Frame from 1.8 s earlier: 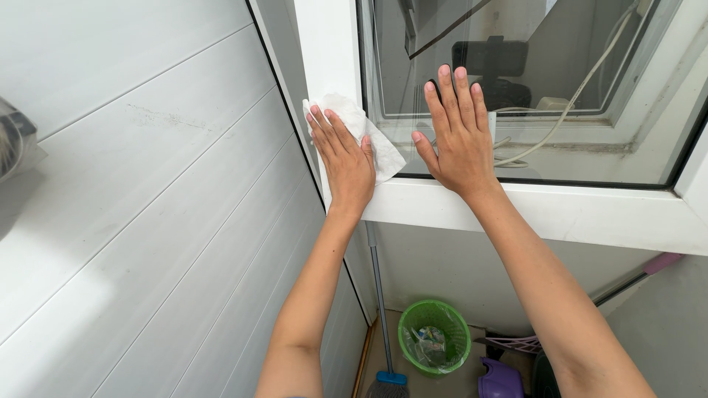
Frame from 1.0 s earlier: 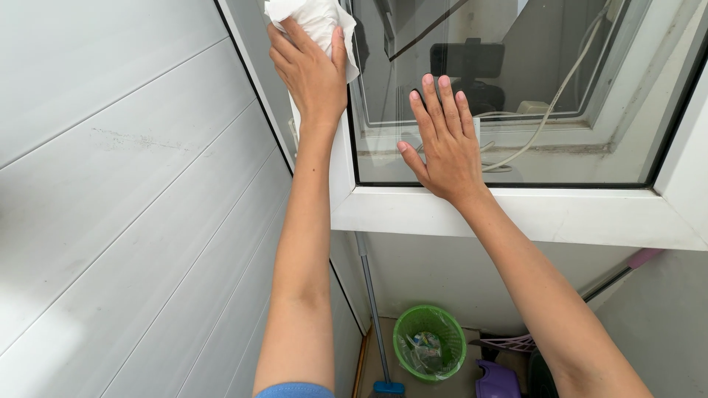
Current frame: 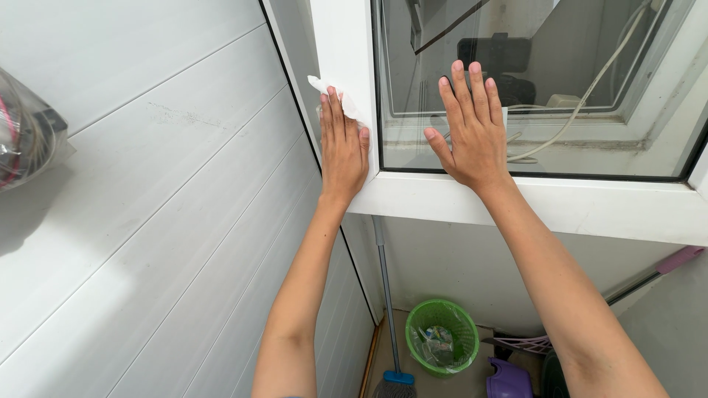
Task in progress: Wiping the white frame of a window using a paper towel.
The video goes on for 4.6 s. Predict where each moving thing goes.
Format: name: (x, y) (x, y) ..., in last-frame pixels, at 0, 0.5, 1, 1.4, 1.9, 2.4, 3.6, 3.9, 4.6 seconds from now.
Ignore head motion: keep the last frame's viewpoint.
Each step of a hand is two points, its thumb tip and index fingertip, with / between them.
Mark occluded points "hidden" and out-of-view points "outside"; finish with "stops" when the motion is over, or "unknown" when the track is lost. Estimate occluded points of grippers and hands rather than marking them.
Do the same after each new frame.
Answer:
white paper towel: (337, 105) (347, 25) (347, 16) (339, 29) (355, 153) (380, 198) (597, 208) (479, 191) (635, 228)
left hand: (364, 128)/(358, 111) (344, 35)/outside (377, 15)/outside (369, 57)/(357, 63) (374, 167)/(344, 134) (369, 200)/(364, 171) (449, 196)/(447, 175) (450, 199)/(448, 174) (455, 205)/(451, 179)
right hand: (426, 130)/(442, 78) (430, 134)/(444, 81) (429, 134)/(444, 80) (428, 134)/(443, 81) (428, 132)/(444, 80) (418, 211)/(407, 193) (601, 201)/(621, 180) (479, 200)/(481, 176) (646, 232)/(640, 205)

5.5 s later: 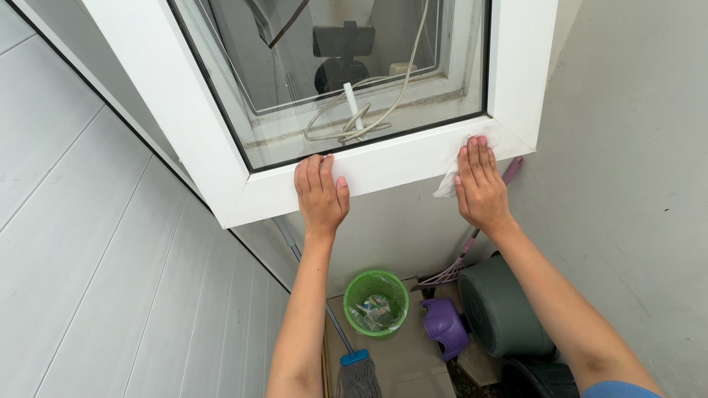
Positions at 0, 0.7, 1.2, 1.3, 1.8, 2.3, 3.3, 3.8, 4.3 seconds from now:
white paper towel: (465, 168) (345, 174) (359, 168) (301, 179) (438, 150) (252, 184) (544, 64) outside (515, 113)
left hand: (342, 179)/(331, 157) (333, 185)/(323, 156) (275, 205)/(261, 181) (277, 204)/(261, 180) (289, 211)/(262, 184) (249, 228)/(226, 198) (365, 161)/(349, 125) (342, 108)/(317, 72) (348, 115)/(324, 78)
right hand: (457, 176)/(461, 147) (347, 199)/(335, 174) (348, 188)/(344, 161) (296, 195)/(285, 172) (427, 172)/(428, 142) (257, 203)/(231, 184) (509, 87)/(538, 51) outside (479, 140)/(500, 104)

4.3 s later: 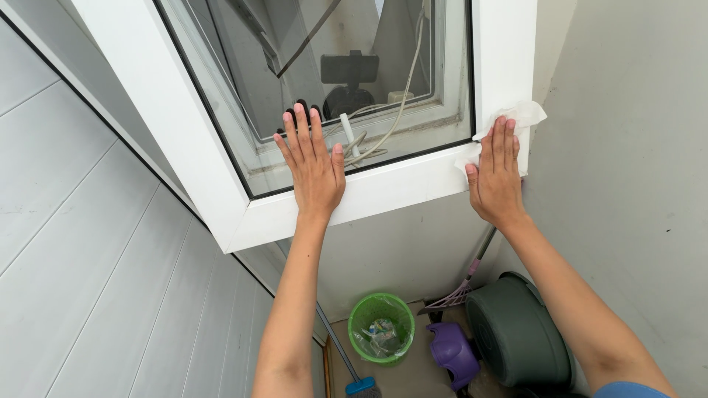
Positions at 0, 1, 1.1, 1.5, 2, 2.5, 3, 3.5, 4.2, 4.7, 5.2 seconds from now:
white paper towel: (501, 138) (346, 174) (314, 187) (282, 188) (294, 207) (215, 186) (215, 185) (165, 86) (217, 180) (156, 47) (211, 156)
left hand: (338, 144)/(315, 110) (261, 221)/(246, 194) (255, 228)/(241, 201) (296, 218)/(301, 197) (304, 213)/(285, 193) (234, 195)/(240, 192) (248, 179)/(219, 153) (193, 65)/(138, 35) (243, 172)/(200, 154) (186, 33)/(132, 5) (237, 149)/(198, 129)
right hand: (468, 164)/(486, 129) (333, 206)/(335, 175) (305, 217)/(303, 184) (313, 215)/(299, 167) (333, 123)/(327, 90) (324, 137)/(316, 100) (318, 143)/(308, 105) (313, 149)/(309, 105) (310, 152)/(309, 105) stops

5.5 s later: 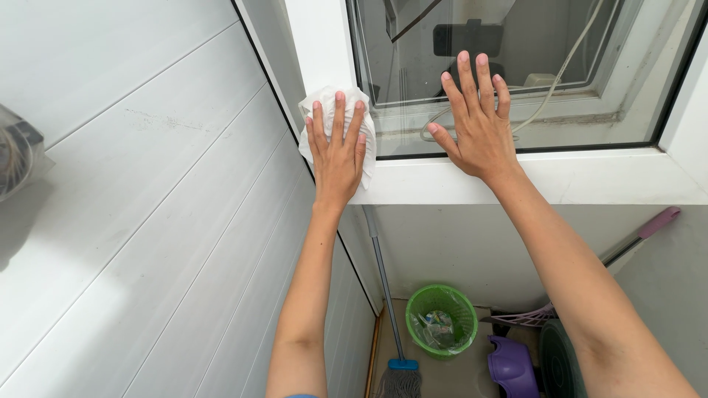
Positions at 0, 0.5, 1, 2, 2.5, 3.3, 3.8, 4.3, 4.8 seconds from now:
white paper towel: (337, 133) (334, 133) (313, 59) (319, 77) (336, 144) outside (340, 110) (329, 83) outside
left hand: (359, 135)/(360, 104) (355, 133)/(335, 106) (344, 64)/(323, 25) (346, 77)/(308, 48) (358, 154)/(328, 128) (336, 13)/outside (363, 135)/(338, 101) (344, 96)/(335, 97) outside
right hand: (428, 123)/(444, 72) (425, 124)/(442, 74) (427, 128)/(441, 75) (424, 131)/(437, 77) (423, 133)/(434, 82) (424, 131)/(436, 77) (429, 130)/(442, 77) (429, 132)/(440, 81) (431, 128)/(445, 75)

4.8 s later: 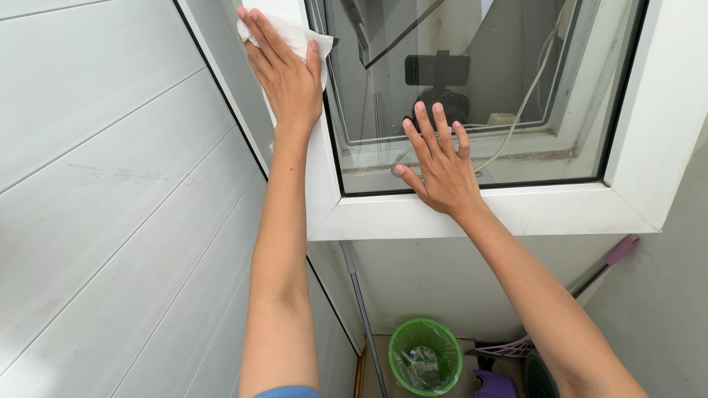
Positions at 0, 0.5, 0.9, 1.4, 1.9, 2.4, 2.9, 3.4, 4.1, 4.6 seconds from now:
white paper towel: (288, 44) (292, 82) (307, 117) (327, 177) (331, 181) (319, 184) (308, 151) (319, 180) (301, 85) (297, 96)
left hand: (308, 39)/(254, 15) (319, 82)/(269, 61) (331, 127)/(296, 98) (332, 183)/(323, 155) (340, 188)/(324, 163) (332, 187)/(303, 158) (327, 135)/(287, 115) (343, 182)/(311, 158) (318, 72)/(279, 37) (321, 66)/(269, 57)
right hand: (395, 167)/(406, 118) (388, 180)/(402, 122) (390, 178)/(402, 127) (397, 224)/(404, 183) (412, 212)/(404, 185) (413, 232)/(403, 198) (400, 237)/(405, 199) (412, 150)/(419, 107) (414, 155)/(436, 102) (416, 156)/(438, 105)

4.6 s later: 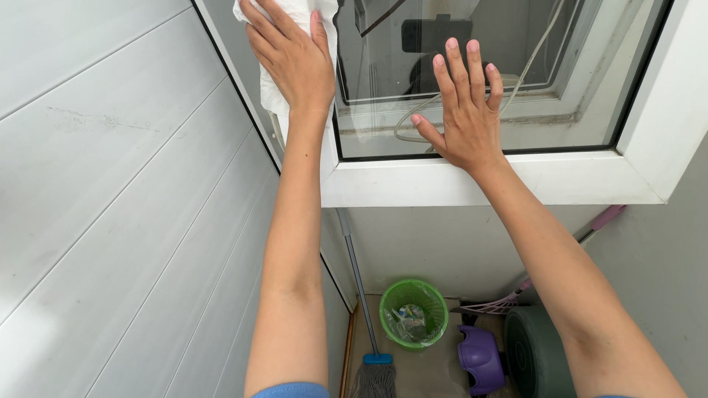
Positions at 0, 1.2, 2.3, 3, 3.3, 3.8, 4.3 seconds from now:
white paper towel: (288, 44) (320, 184) (499, 159) (456, 164) (365, 165) (476, 159) (550, 165)
left hand: (313, 10)/outside (312, 180)/(297, 159) (421, 183)/(412, 153) (351, 202)/(339, 175) (334, 199)/(321, 172) (414, 186)/(402, 155) (421, 184)/(411, 156)
right hand: (412, 113)/(437, 57) (397, 145)/(396, 112) (486, 172)/(507, 147) (443, 174)/(439, 154) (355, 172)/(345, 156) (475, 161)/(478, 150) (544, 178)/(553, 149)

